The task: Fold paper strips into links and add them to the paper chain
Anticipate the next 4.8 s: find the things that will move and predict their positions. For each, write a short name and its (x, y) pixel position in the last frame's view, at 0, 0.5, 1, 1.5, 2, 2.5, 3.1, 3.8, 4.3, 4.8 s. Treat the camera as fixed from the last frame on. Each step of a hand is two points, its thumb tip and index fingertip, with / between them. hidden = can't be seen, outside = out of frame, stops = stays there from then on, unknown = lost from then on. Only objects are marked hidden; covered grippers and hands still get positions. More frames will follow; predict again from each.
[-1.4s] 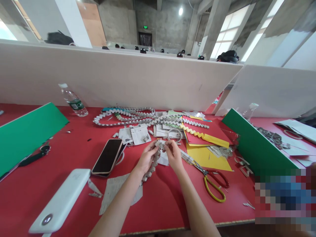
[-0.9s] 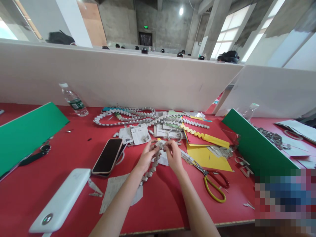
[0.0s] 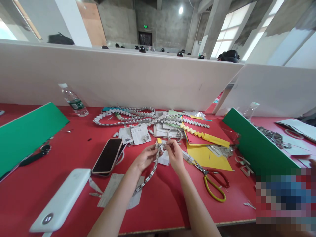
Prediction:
short zigzag newspaper chain: (154, 170) (154, 171) (161, 174) (161, 179) (162, 179) (163, 175) (163, 172) (164, 174) (163, 176) (160, 175)
left hand: (160, 150)/(160, 145) (158, 148)/(158, 145) (163, 150)/(163, 147) (167, 157)/(166, 152) (168, 154)/(165, 152) (164, 148)/(163, 148) (160, 146)/(160, 145) (163, 148)/(163, 147) (161, 147)/(161, 144) (161, 147)/(158, 146)

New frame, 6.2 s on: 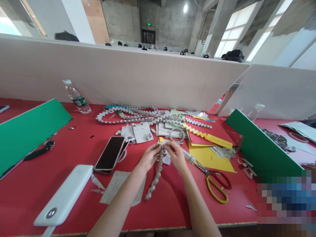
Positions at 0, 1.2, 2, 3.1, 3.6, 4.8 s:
short zigzag newspaper chain: (159, 173) (155, 171) (152, 170) (150, 169) (150, 168) (149, 166)
left hand: (163, 147)/(162, 146) (164, 148)/(162, 147) (164, 145)/(162, 142) (162, 145)/(157, 139) (162, 146)/(158, 140) (163, 149)/(159, 142)

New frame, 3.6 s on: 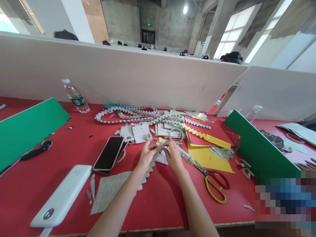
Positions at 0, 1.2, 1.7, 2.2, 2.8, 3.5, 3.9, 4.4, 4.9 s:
short zigzag newspaper chain: (150, 169) (148, 166) (149, 164) (146, 165) (142, 164) (141, 160) stops
left hand: (162, 146)/(157, 140) (162, 149)/(158, 142) (162, 150)/(160, 144) (163, 149)/(161, 145) (163, 158)/(167, 150) (159, 182)/(158, 167) (160, 182)/(159, 167) (160, 181)/(158, 167) (161, 171)/(163, 159)
right hand: (166, 148)/(163, 147) (163, 149)/(162, 149) (163, 150)/(162, 152) (165, 148)/(162, 145) (170, 169)/(165, 161) (172, 182)/(169, 172) (173, 179)/(171, 171) (175, 168)/(171, 154) (172, 159)/(172, 155)

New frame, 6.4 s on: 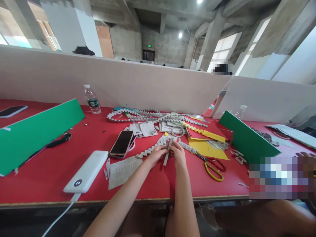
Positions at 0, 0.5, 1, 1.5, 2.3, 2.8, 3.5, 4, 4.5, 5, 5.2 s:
right hand: (169, 145)/(169, 139) (169, 144)/(169, 139) (175, 144)/(172, 143) (173, 146)/(170, 142) (171, 147)/(169, 141) (170, 145)/(170, 140) (174, 143)/(170, 142) (170, 145)/(169, 142) (170, 144)/(169, 142) (170, 144)/(169, 146) (169, 144)/(168, 146)

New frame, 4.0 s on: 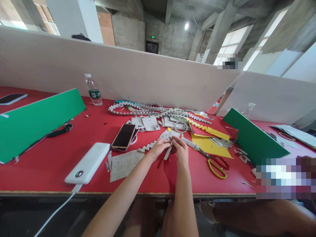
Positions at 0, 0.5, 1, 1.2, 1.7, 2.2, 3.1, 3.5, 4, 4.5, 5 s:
folded newspaper strip: (169, 149) (169, 148) (171, 150) (171, 150) (164, 143) (170, 143) (170, 142) (168, 141) (168, 141) (169, 140) (171, 139)
left hand: (173, 145)/(176, 144) (174, 141)/(175, 143) (174, 144)/(174, 147) (172, 144)/(172, 148) (163, 135)/(164, 137) (170, 140)/(171, 142) (169, 139)/(169, 140) (170, 141)/(168, 140) (168, 139)/(166, 137) (170, 139)/(172, 140) (170, 138)/(173, 136)
right hand: (173, 140)/(172, 137) (173, 139)/(172, 137) (173, 139)/(172, 140) (172, 139)/(170, 141) (168, 148)/(162, 143) (170, 144)/(167, 146) (172, 143)/(172, 144) (171, 142)/(172, 145) (168, 141)/(170, 142) (174, 139)/(170, 140) (174, 141)/(173, 138)

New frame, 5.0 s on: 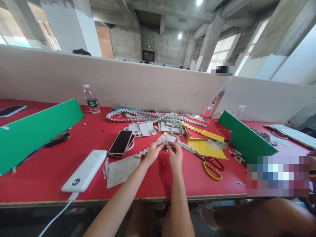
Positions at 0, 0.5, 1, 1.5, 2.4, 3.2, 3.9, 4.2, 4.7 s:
short zigzag newspaper chain: (145, 152) (145, 152) (145, 152) (145, 152) (149, 150) (159, 147) (166, 147) (172, 141) (179, 143)
folded newspaper strip: (166, 144) (164, 147) (163, 145) (164, 146) (168, 145) (176, 140) (176, 139) (175, 139) (176, 141)
left hand: (165, 143)/(168, 140) (165, 144)/(165, 148) (163, 144)/(163, 147) (160, 147)/(164, 141) (165, 146)/(168, 140) (172, 144)/(173, 133) (173, 141)/(171, 135) (173, 141)/(171, 136) (174, 142)/(172, 140)
right hand: (169, 145)/(168, 142) (167, 145)/(166, 147) (164, 145)/(164, 150) (168, 145)/(167, 150) (170, 143)/(167, 145) (177, 142)/(177, 143) stops

